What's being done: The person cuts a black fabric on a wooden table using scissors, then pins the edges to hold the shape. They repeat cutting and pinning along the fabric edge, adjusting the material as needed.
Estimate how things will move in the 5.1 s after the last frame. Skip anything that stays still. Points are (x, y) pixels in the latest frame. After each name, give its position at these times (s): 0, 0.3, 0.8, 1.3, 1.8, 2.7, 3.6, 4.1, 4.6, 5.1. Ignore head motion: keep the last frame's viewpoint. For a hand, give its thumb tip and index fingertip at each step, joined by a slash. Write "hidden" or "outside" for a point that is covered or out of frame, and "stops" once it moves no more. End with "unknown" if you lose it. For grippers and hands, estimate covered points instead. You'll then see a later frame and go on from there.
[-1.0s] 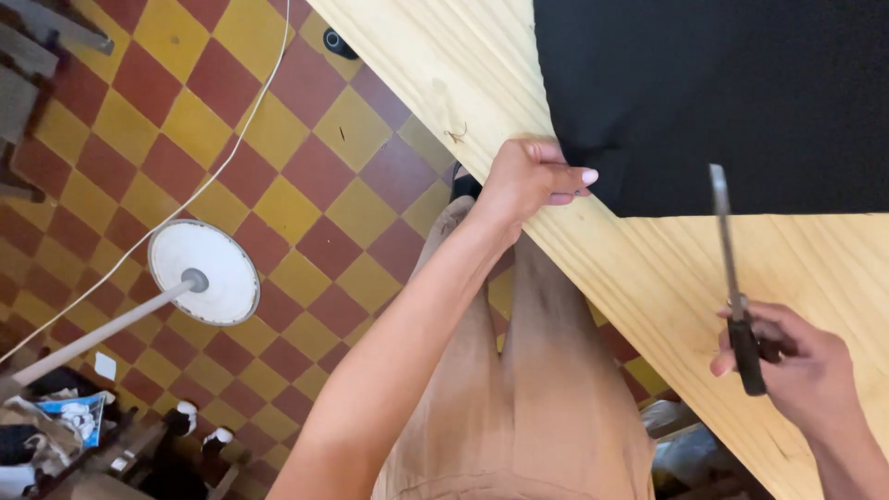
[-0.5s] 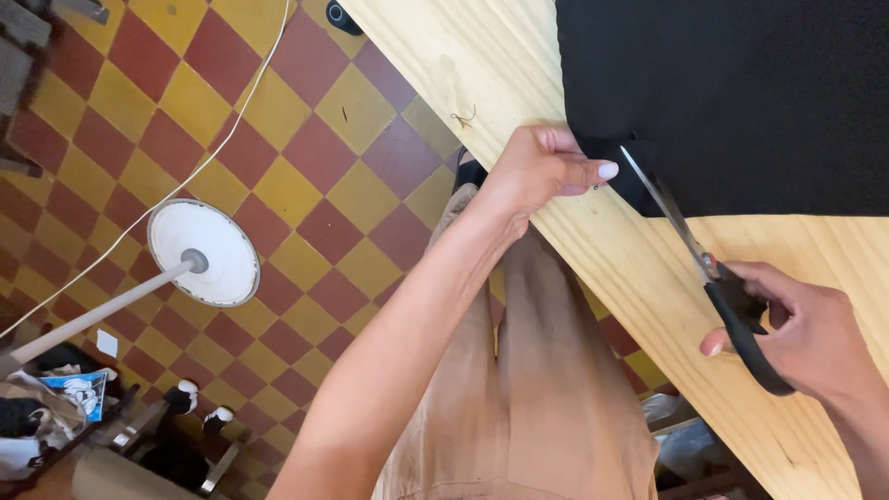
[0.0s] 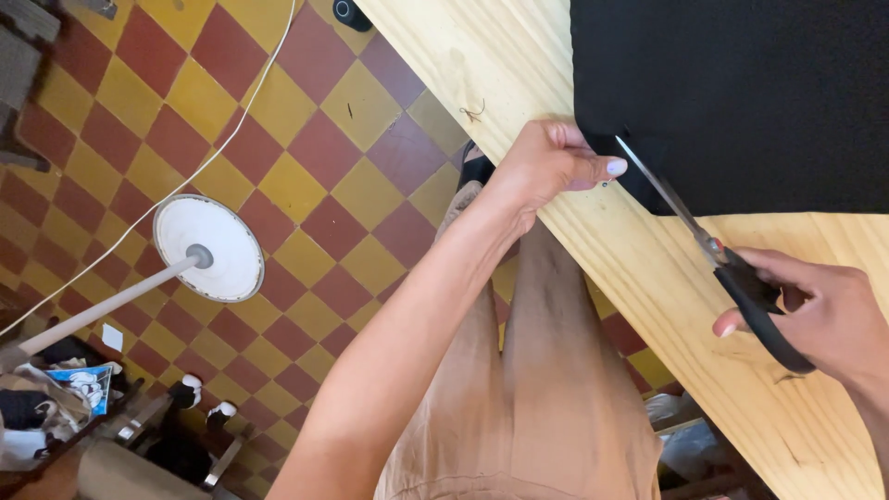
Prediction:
black-handled scissors: (720, 256) (718, 246) (716, 245) (862, 264) hidden hidden hidden hidden hidden hidden
large black fabric: (733, 100) (732, 103) (729, 105) (756, 97) (843, 43) (726, 99) (711, 108) (712, 117) stops
metal sewing pin: hidden hidden hidden hidden hidden (626, 184) (617, 185) (617, 185) (607, 185) (650, 165)
right hand: (715, 326)/(725, 265) (718, 317)/(725, 267) (715, 312)/(719, 278) (817, 313)/(827, 296) unknown

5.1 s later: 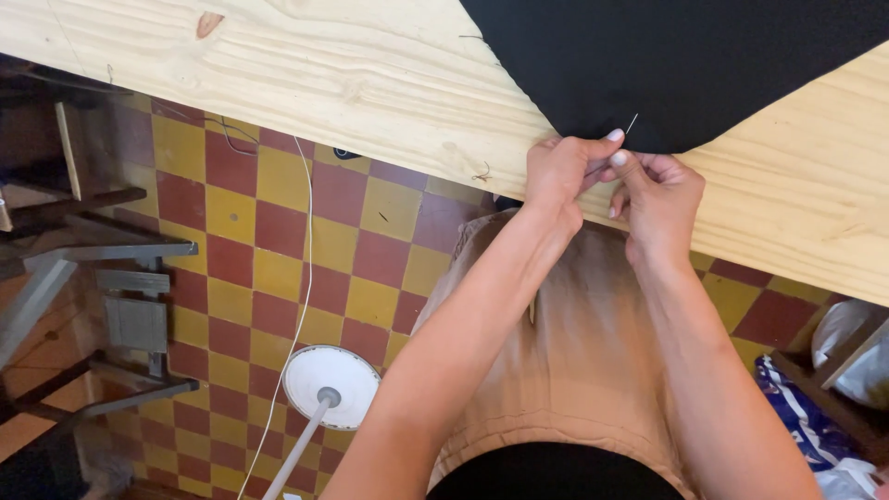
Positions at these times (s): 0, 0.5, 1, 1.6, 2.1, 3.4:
large black fabric: (660, 58) (666, 28) outside outside outside outside
metal sewing pin: (631, 125) (619, 122) (611, 107) (590, 117) (556, 126) hidden
left hand: (620, 140)/(607, 148) (624, 132)/(603, 145) (620, 108)/(574, 138) (598, 130)/(573, 139) (580, 115)/(568, 111) unknown
right hand: (614, 148)/(616, 152) (633, 138)/(643, 153) (615, 63)/(632, 33) outside outside outside

